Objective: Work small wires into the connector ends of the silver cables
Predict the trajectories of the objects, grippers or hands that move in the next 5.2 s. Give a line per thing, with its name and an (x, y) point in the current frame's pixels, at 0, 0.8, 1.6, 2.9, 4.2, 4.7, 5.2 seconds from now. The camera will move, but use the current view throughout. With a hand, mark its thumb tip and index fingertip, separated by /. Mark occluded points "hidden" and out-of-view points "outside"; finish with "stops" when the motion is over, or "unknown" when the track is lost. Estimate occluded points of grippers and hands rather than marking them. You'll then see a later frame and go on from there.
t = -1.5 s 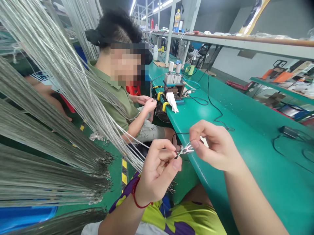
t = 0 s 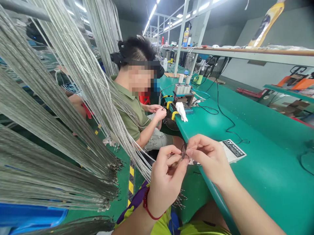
left hand: (185, 159)/(181, 156) (183, 159)/(176, 155) (179, 156)/(178, 152) (175, 156)/(174, 153) (181, 158)/(185, 154) (187, 158)/(190, 154) (189, 159)/(192, 155)
right hand: (186, 150)/(189, 153) (183, 159)/(183, 154) (185, 149)/(184, 150) (178, 157)/(178, 153) (181, 159)/(183, 159) (191, 149)/(191, 150) (196, 144)/(198, 146)

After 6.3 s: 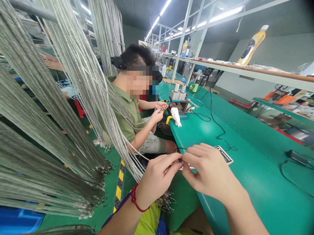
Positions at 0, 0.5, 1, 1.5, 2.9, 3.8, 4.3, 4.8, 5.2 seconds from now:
silver cable with small colored wires: (181, 159) (178, 159) (179, 161) (182, 164) (171, 154) (175, 160) (180, 162) (171, 157) (168, 156)
left hand: (179, 162)/(185, 158) (172, 159)/(179, 160) (177, 160)/(181, 164) (178, 159)/(186, 159) (167, 154)/(173, 156) (175, 158)/(176, 170) (177, 161)/(179, 170) (169, 157)/(171, 160) (167, 158)/(170, 161)
right hand: (188, 164)/(192, 172) (181, 163)/(185, 173) (185, 159)/(192, 166) (238, 154)/(236, 166) (204, 143)/(206, 151) (177, 161)/(180, 163) (191, 153)/(194, 154) (193, 149)/(193, 148) (168, 158)/(169, 156)

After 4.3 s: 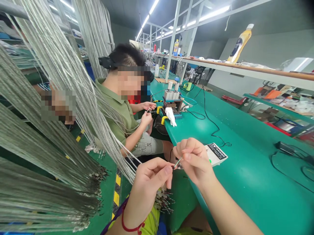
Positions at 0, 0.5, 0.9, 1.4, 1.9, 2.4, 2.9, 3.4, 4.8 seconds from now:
silver cable with small colored wires: (174, 166) (165, 161) (162, 160) (163, 158) (169, 164) (161, 160) (167, 164) (172, 167) (175, 170)
left hand: (172, 164)/(174, 173) (163, 162)/(166, 164) (161, 162)/(164, 165) (158, 161)/(161, 157) (165, 167)/(170, 163) (155, 163)/(157, 161) (163, 166)/(166, 170) (168, 167)/(173, 169) (170, 172)/(173, 175)
right hand: (185, 156)/(188, 156) (187, 152)/(187, 150) (161, 163)/(163, 161) (172, 152)/(167, 156) (181, 152)/(190, 165) (191, 141)/(194, 150) (172, 155)/(178, 163) (181, 158)/(193, 166) (181, 155)/(180, 156)

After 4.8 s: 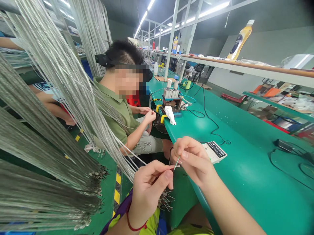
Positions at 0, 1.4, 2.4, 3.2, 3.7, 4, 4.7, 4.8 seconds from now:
silver cable with small colored wires: (174, 168) (166, 158) (166, 157) (167, 155) (170, 158) (171, 159) (164, 163) (165, 164)
left hand: (169, 171)/(173, 174) (169, 160)/(162, 154) (167, 159)/(167, 158) (169, 158)/(173, 156) (171, 158)/(177, 161) (171, 161)/(176, 168) (165, 163)/(174, 163) (167, 165)/(175, 165)
right hand: (180, 154)/(180, 155) (166, 157)/(168, 162) (167, 158)/(167, 160) (167, 155)/(170, 155) (172, 150)/(173, 150) (175, 147)/(176, 145) (162, 163)/(164, 164) (163, 164)/(168, 168)

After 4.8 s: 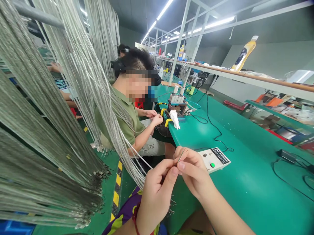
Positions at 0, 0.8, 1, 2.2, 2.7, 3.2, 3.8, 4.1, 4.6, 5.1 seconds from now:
silver cable with small colored wires: (177, 164) (200, 174) (201, 178) (194, 177) (201, 175) (182, 173) (190, 176) (192, 177) (186, 175) (188, 177)
left hand: (179, 165)/(185, 166) (199, 178)/(201, 180) (200, 180)/(200, 186) (189, 178)/(197, 175) (193, 181)/(199, 179) (177, 171)/(187, 179) (186, 173)/(192, 191) (188, 174)/(193, 194) (182, 172)/(187, 193) (184, 172)/(190, 195)
right hand: (177, 164)/(180, 168) (202, 158)/(212, 166) (212, 149)/(221, 162) (202, 166)/(200, 178) (210, 163)/(208, 168) (184, 177)/(178, 173) (188, 167)/(190, 175) (195, 159)/(196, 161) (208, 147)/(203, 144) (192, 179)/(188, 174)

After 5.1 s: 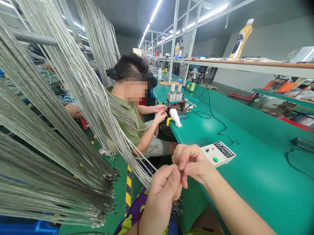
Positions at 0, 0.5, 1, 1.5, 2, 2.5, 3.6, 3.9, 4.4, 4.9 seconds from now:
silver cable with small colored wires: (182, 172) (185, 171) (186, 168) (177, 157) (171, 149) (172, 146) (180, 136) (179, 136) (178, 135) (176, 136)
silver cable with small colored wires: hidden hidden hidden hidden hidden hidden hidden (180, 187) (181, 170) (178, 177)
left hand: (177, 167)/(185, 189) (178, 169)/(189, 189) (183, 170)/(193, 177) (178, 159)/(179, 162) (170, 149)/(176, 149) (171, 148)/(175, 146) unknown
right hand: (183, 173)/(181, 169) (192, 157)/(192, 153) (193, 148)/(191, 153) (185, 142)/(182, 143) (185, 137)/(178, 144) (175, 142)/(172, 145) (186, 124)/(186, 126) (182, 125)/(182, 127) (177, 129)/(177, 129) (174, 131)/(175, 130)

